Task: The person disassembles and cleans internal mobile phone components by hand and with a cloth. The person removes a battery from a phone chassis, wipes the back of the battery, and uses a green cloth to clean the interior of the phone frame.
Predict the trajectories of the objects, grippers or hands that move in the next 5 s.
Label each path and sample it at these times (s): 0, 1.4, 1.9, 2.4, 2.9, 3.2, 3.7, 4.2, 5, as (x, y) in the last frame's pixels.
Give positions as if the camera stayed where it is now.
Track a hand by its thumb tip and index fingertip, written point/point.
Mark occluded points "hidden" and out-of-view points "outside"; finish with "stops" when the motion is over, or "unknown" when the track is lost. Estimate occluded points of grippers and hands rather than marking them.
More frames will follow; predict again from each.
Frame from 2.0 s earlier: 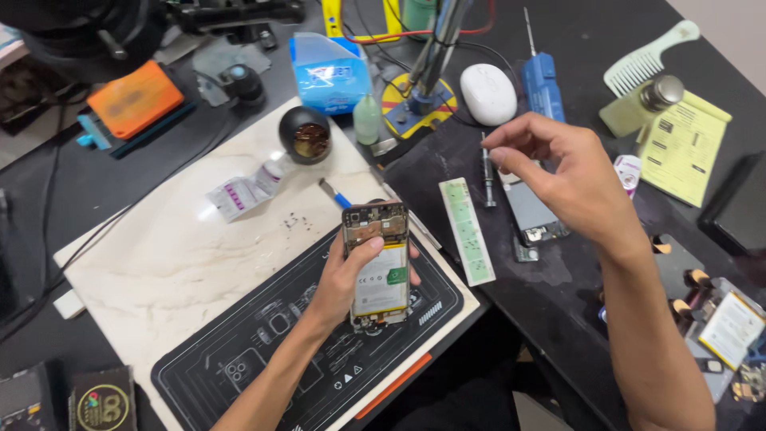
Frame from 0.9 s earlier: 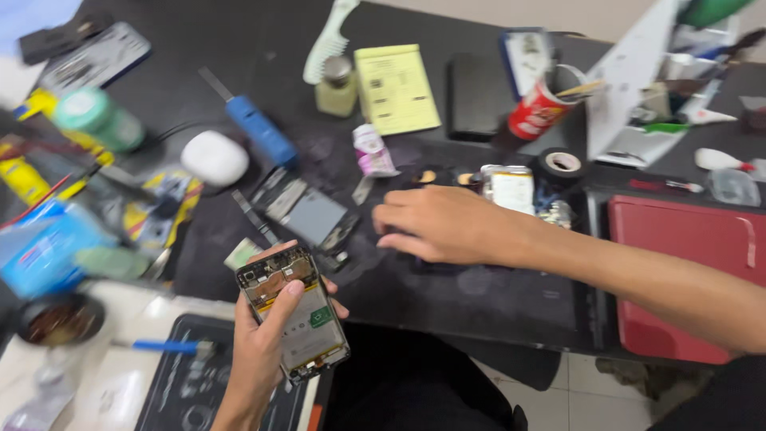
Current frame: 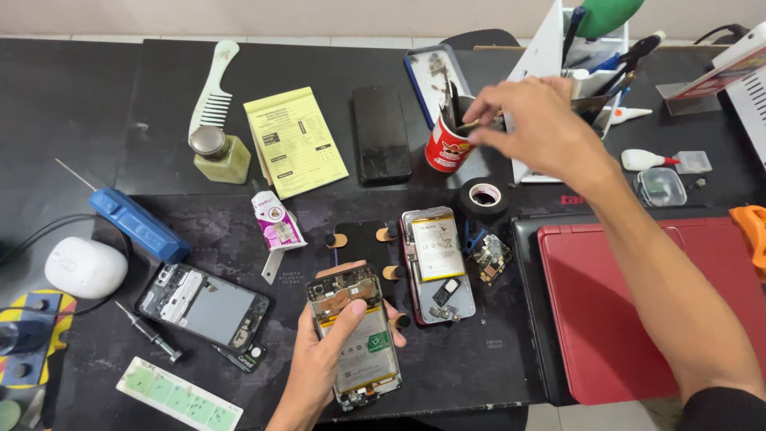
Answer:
opened phone chassis: (354, 336) (341, 349) (334, 358) outside outside outside stops
white phone battery with yellow edges: (360, 352) (347, 364) (341, 375) outside outside outside stops
copper-shielded phone motherboard: (345, 293) (328, 305) (321, 314) (224, 386) outside outside stops
metal tweezers: hidden (454, 97) (470, 61) (317, 328) outside outside outside outside outside
left hand: (359, 304)/(364, 266) (343, 315)/(350, 277) (335, 325)/(347, 290) (237, 396)/(245, 345) outside outside outside stops
right hand: (466, 135)/(474, 116) (451, 118)/(445, 104) (513, 7)/(508, 17) (286, 313)/(303, 354) outside outside outside outside outside

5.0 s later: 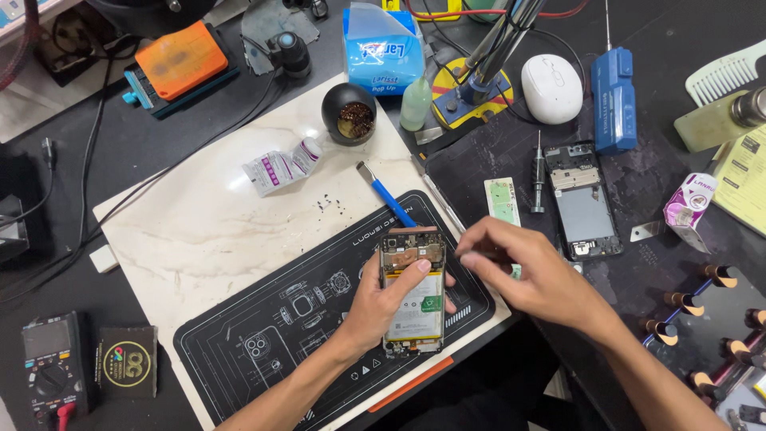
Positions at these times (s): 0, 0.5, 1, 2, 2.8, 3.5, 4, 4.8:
metal tweezers: (479, 253) (467, 252) (464, 254) (472, 251) (475, 241) (469, 240) (474, 233) (470, 244)
left hand: (425, 264)/(437, 238) (432, 271)/(442, 241) (437, 273)/(447, 251) (394, 244)/(442, 250) (390, 243)/(444, 264) (386, 239)/(447, 260) (386, 234)/(450, 268) (389, 241)/(448, 268)
right hand: (468, 263)/(464, 254) (456, 264)/(455, 244) (444, 261)/(440, 246) (447, 264)/(429, 246) (436, 267)/(441, 241) (450, 253)/(457, 221) (480, 243)/(468, 223) (482, 256)/(479, 238)

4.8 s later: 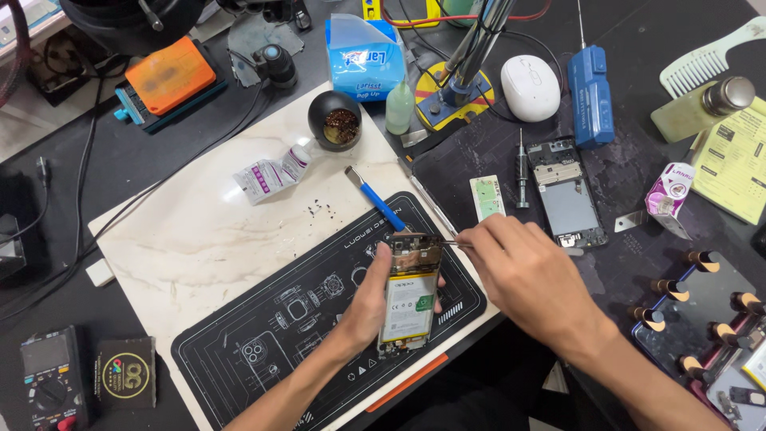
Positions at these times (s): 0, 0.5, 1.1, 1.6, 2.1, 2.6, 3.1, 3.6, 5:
opened phone chassis: (409, 295) (403, 298) (403, 301) (410, 293) (405, 288) (407, 282) (398, 285) (383, 279) (370, 261)
white phone battery with yellow edges: (408, 306) (400, 309) (401, 313) (410, 304) (406, 300) (408, 292) (398, 296) (385, 291) (383, 271)
copper-shielded phone motherboard: (415, 254) (409, 252) (412, 256) (423, 241) (571, 199) (559, 210) stops
metal tweezers: (454, 243) (463, 241) (482, 222) (477, 251) (626, 177) (592, 172) (549, 172) (502, 172) (502, 172)
left hand: (379, 245)/(439, 270) (373, 236)/(435, 268) (379, 239)/(441, 267) (377, 235)/(439, 262) (371, 234)/(436, 260) (377, 232)/(436, 247) (363, 233)/(427, 248) (335, 234)/(414, 243) (389, 254)/(365, 203)
right hand: (469, 256)/(465, 238) (457, 251)/(455, 238) (459, 232)/(462, 218) (442, 256)/(449, 237) (596, 192)/(596, 188) (577, 183)/(582, 164) (486, 149)/(497, 117) (434, 226)/(432, 210) (408, 258)/(410, 243)

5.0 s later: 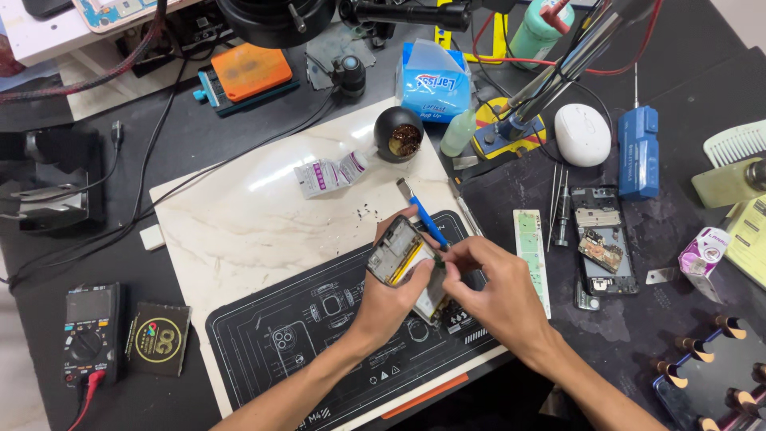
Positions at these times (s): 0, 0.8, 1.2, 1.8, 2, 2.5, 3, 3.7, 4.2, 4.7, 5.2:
opened phone chassis: (410, 267) (410, 267) (409, 268) (410, 267) (408, 267) (405, 264) (411, 265) (408, 265) (407, 263) (456, 290) (449, 290)
white phone battery with yellow edges: (421, 279) (422, 280) (423, 282) (420, 279) (417, 279) (416, 275) (423, 278) (418, 279) (418, 277) (459, 289) (451, 283)
left hand: (430, 263)/(414, 211) (428, 256)/(417, 212) (430, 257)/(418, 214) (426, 252)/(417, 211) (425, 250)/(412, 208) (421, 243)/(401, 207) (429, 248)/(410, 209) (428, 252)/(419, 211) (427, 250)/(424, 221) (426, 239)/(475, 257) (446, 255)/(462, 234)
right hand: (448, 270)/(451, 256) (443, 269)/(449, 262) (447, 267)/(451, 260) (446, 263)/(452, 261) (434, 285)/(449, 257) (441, 276)/(449, 271) (450, 278)/(462, 269) (451, 274)/(453, 276) (436, 271)/(447, 264) (506, 267)/(493, 254) (452, 301)/(439, 285)

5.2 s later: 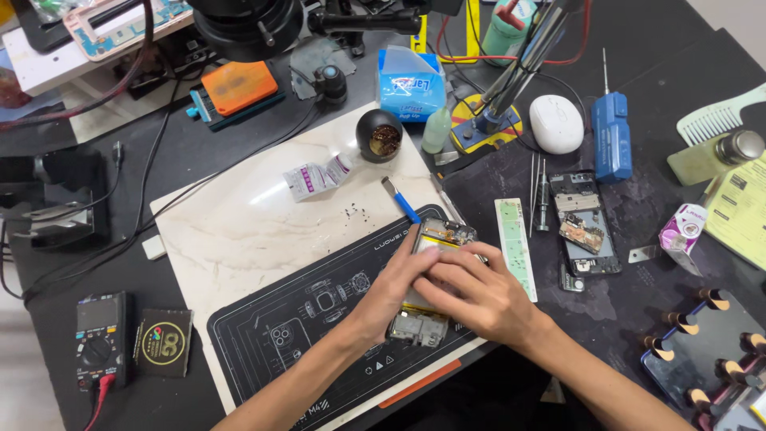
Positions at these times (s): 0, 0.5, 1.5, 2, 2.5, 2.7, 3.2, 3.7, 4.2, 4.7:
opened phone chassis: (431, 283) (429, 283) (417, 267) (373, 290) (367, 295) (369, 295) (369, 294) (367, 294) (369, 293) (396, 282)
white phone battery with yellow edges: (433, 275) (432, 277) (419, 262) (368, 283) (361, 290) (364, 290) (364, 289) (362, 289) (364, 288) (395, 276)
left hand: (426, 249)/(443, 229) (418, 244)/(438, 222) (397, 246)/(402, 202) (352, 278)/(337, 231) (339, 298)/(345, 276) (336, 295)/(343, 282) (339, 294)/(342, 290) (348, 303)/(338, 290) (350, 285)/(353, 280) (385, 270)/(384, 268)
right hand: (435, 293)/(420, 278) (431, 300)/(416, 280) (418, 279)/(424, 271) (372, 294)/(374, 286) (359, 295)/(362, 294) (359, 298)/(365, 298) (360, 295)/(365, 295) (363, 295)/(367, 295) (364, 294)/(366, 290) (390, 293)/(402, 284)

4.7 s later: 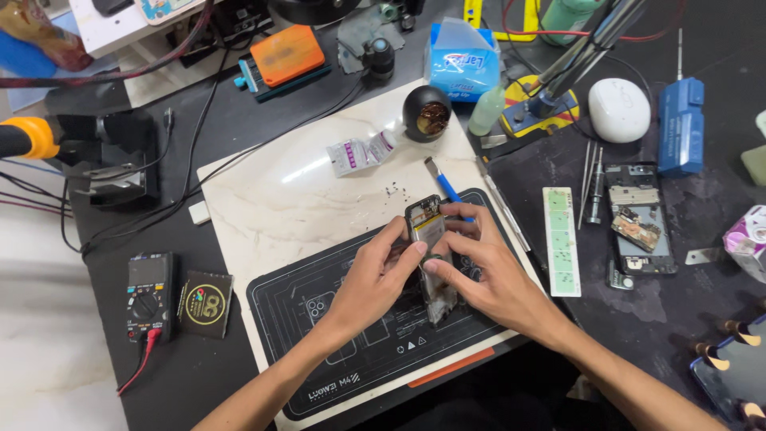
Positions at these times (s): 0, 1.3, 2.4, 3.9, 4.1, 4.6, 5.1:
opened phone chassis: (433, 260) (434, 250) (417, 246) (405, 248) (404, 251) (402, 249) (381, 245)
white phone battery with yellow edges: (433, 254) (437, 245) (422, 242) (413, 245) (413, 247) (421, 247) (437, 239)
left hand: (423, 246)/(422, 245) (429, 225)/(439, 195) (417, 203)/(436, 244) (399, 207)/(435, 241) (397, 207)/(435, 238) (386, 203)/(433, 212) (355, 205)/(397, 178)
right hand: (427, 269)/(440, 262) (426, 257)/(422, 265) (415, 244)/(425, 263) (421, 251)/(433, 270) (420, 252)/(436, 270) (439, 248)/(457, 267) (464, 234)/(464, 252)

